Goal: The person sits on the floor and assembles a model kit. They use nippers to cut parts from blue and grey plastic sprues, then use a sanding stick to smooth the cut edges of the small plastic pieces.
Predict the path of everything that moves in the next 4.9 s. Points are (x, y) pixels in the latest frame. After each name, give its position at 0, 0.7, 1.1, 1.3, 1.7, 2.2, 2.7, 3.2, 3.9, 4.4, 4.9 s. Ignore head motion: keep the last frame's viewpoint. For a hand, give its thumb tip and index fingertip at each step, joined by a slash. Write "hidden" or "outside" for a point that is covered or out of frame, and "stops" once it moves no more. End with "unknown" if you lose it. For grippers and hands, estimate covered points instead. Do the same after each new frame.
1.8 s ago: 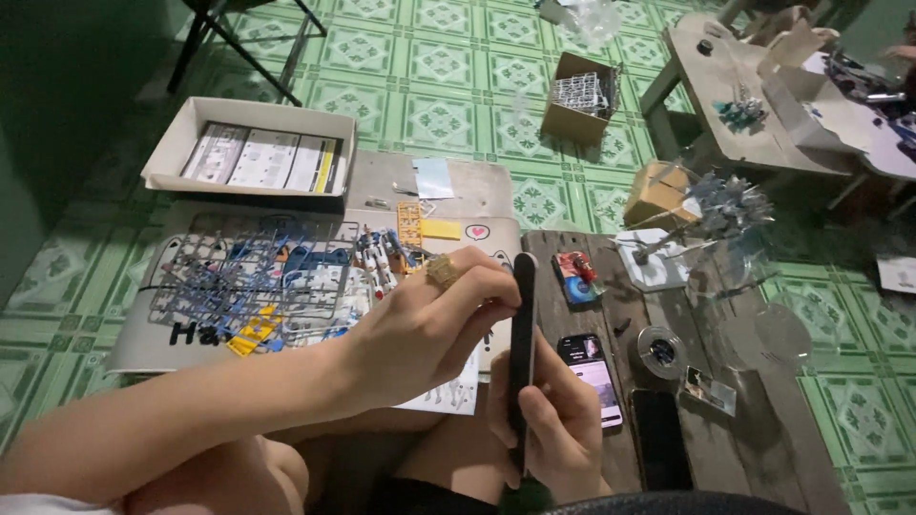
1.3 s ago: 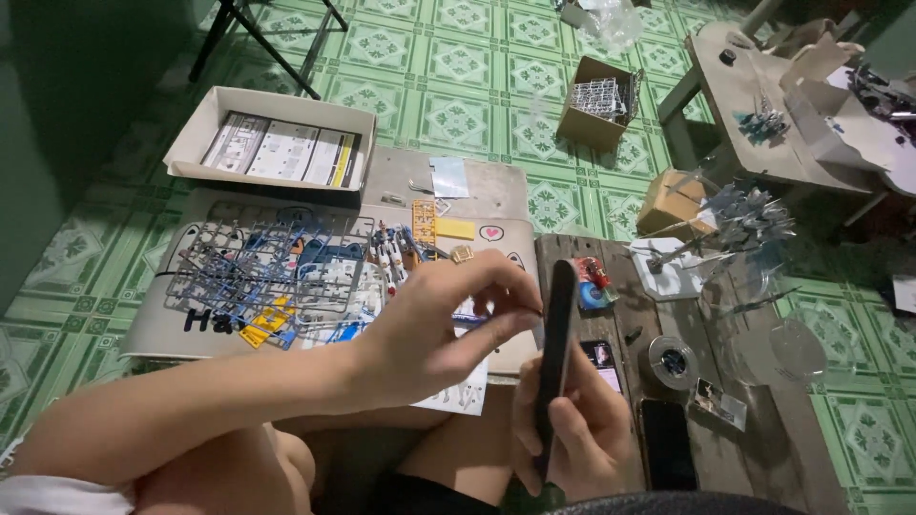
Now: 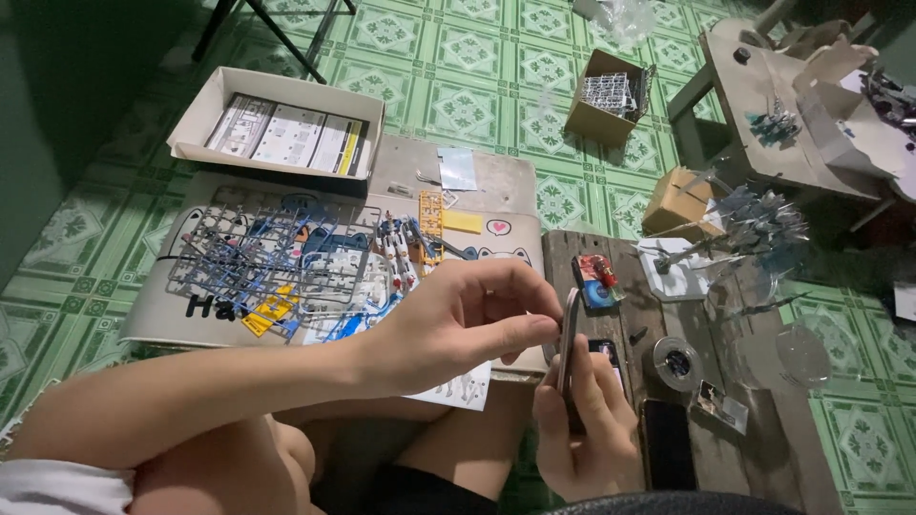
black sanding stick: (568, 355) (566, 348) (561, 344) (562, 343) (563, 336) (565, 326) (567, 323) (565, 324) (560, 322) (572, 315) (577, 326)
tiny dark grey plastic model part: (560, 328) (556, 318) (551, 307) (552, 307) (548, 311) (551, 309) (553, 311) (549, 310) hidden hidden hidden
left hand: (542, 336)/(555, 325) (539, 333)/(556, 316) (538, 329)/(550, 308) (538, 331)/(550, 310) (534, 328)/(537, 310) (536, 326)/(541, 311) (540, 328)/(545, 320) (538, 330)/(544, 319) (528, 329)/(536, 323) (529, 342)/(545, 332) (536, 341)/(545, 330)
right hand: (547, 391)/(570, 334) (558, 400)/(566, 329) (553, 398)/(564, 325) (554, 400)/(566, 332) (554, 397)/(558, 330) (551, 385)/(570, 324) (552, 375)/(572, 327) (552, 372)/(571, 328) (547, 369)/(566, 324) (556, 361)/(573, 316) (563, 371)/(576, 321)

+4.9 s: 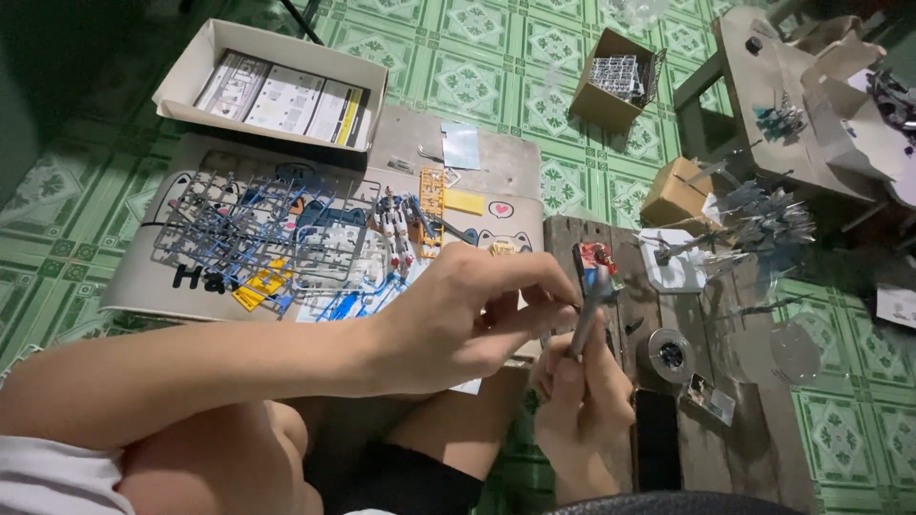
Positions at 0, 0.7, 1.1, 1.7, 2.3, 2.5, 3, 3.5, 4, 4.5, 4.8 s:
black sanding stick: (588, 315) (597, 359) (588, 333) (582, 323) (626, 350) (622, 352) (646, 418) (609, 426) (625, 433) (637, 428) (631, 425)
tiny dark grey plastic model part: hidden (584, 320) (583, 319) (575, 315) (583, 336) (585, 342) (586, 355) stops
left hand: (556, 328)/(567, 317) (565, 327)/(579, 330) (564, 333)/(575, 333) (557, 332)/(566, 327) (552, 335)/(574, 331) (557, 345)/(571, 335) (555, 360)/(576, 347) (548, 362)/(581, 349) (554, 374)/(572, 367) (560, 362)/(578, 361) (559, 362)/(576, 361)
right hand: (571, 359)/(589, 309) (599, 385)/(596, 330) (569, 377)/(596, 335) (558, 363)/(585, 327) (616, 374)/(602, 347) (625, 374)/(611, 327) (577, 425)/(616, 342) (548, 417)/(581, 351) (555, 427)/(589, 355) (604, 448)/(600, 349) (624, 450)/(593, 343)

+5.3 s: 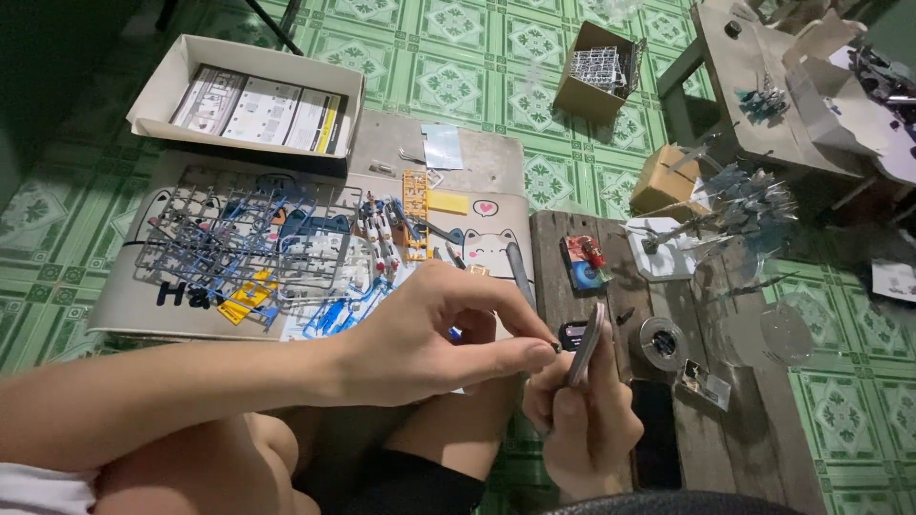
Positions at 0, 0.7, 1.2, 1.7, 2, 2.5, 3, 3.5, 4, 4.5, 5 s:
black sanding stick: (587, 345) (546, 328) (566, 326) (599, 404) (569, 395) (620, 400) (634, 391) (589, 402) (591, 404) (611, 376) (574, 356)
tiny dark grey plastic model part: (557, 348) (541, 327) (544, 311) (552, 337) (555, 342) (551, 341) (552, 331) stops
left hand: (534, 361)/(539, 360) (522, 339)/(521, 343) (527, 332)/(538, 324) (537, 350)/(545, 348) (537, 353)/(543, 349) (532, 350)/(546, 351) (533, 330)/(543, 345) (534, 341)/(540, 345) (532, 342)/(542, 346) (532, 326)/(542, 341) (530, 336)/(538, 344)
right hand: (568, 388)/(605, 321) (533, 375)/(550, 315) (553, 369)/(577, 303) (568, 429)/(583, 336) (539, 409)/(561, 342) (576, 420)/(590, 346) (590, 417)/(588, 335) (549, 415)/(559, 342) (552, 414)/(565, 341) (597, 406)/(604, 315) (551, 374)/(597, 323)

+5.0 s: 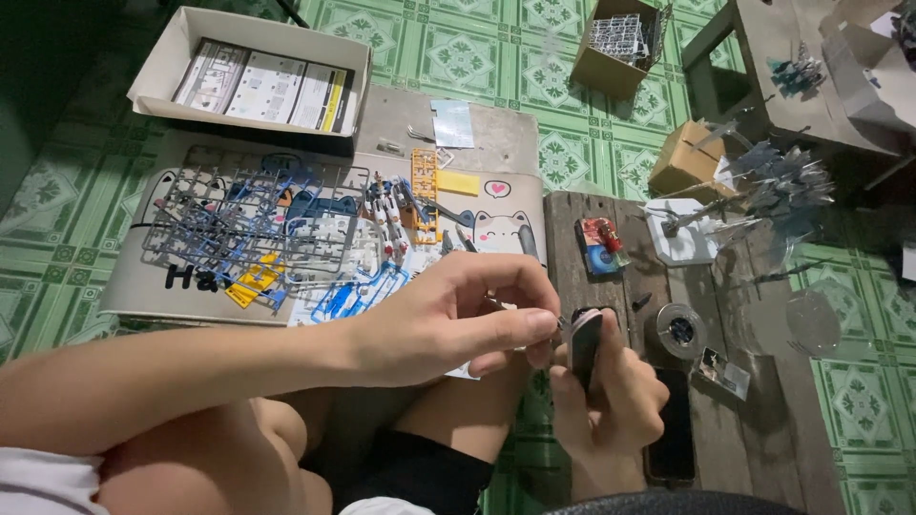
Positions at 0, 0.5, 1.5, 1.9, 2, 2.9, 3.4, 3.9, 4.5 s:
black sanding stick: (584, 348) (578, 347) (563, 343) (562, 334) (554, 343) (576, 319) (570, 325) (558, 326) (552, 312)
left hand: (539, 329)/(548, 337) (539, 347)/(548, 355) (534, 354)/(536, 356) (524, 351)/(528, 347) (523, 351)/(529, 342) (523, 345)/(536, 337) (532, 339)/(533, 332) (533, 337)/(532, 330) (526, 311)/(527, 312)
right hand: (560, 365)/(609, 314) (558, 360)/(601, 311) (550, 380)/(573, 316) (556, 368)/(571, 315) (553, 373)/(566, 318) (568, 361)/(589, 301) (563, 383)/(582, 305) (557, 379)/(571, 303) (554, 368)/(564, 293)

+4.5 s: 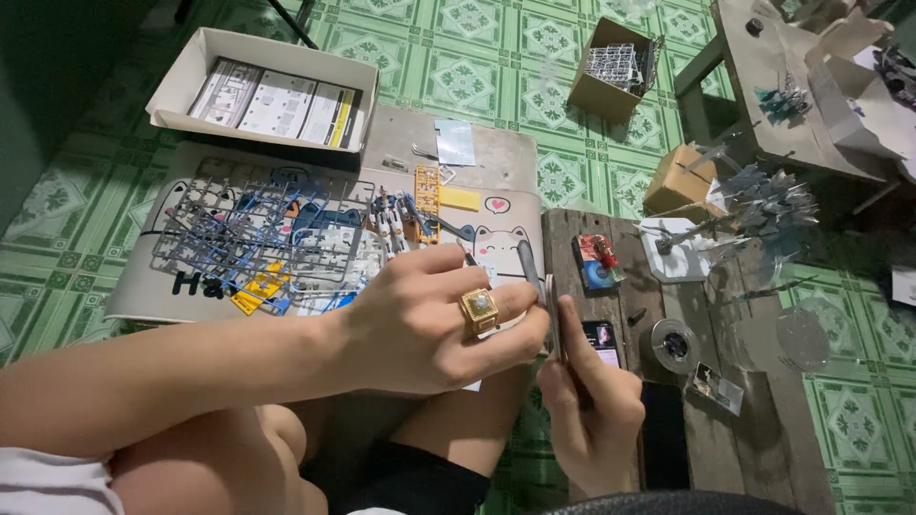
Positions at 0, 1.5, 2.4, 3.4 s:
black sanding stick: (552, 319) (581, 405) (661, 457) (595, 376)
tiny dark grey plastic model part: hidden (546, 332) (559, 385) (555, 375)
left hand: (527, 315)/(529, 316) (534, 334)/(529, 323) (535, 395)/(547, 392) (523, 379)/(545, 381)
right hand: (555, 374)/(564, 301) (545, 398)/(554, 332) (560, 400)/(576, 395) (572, 393)/(606, 363)

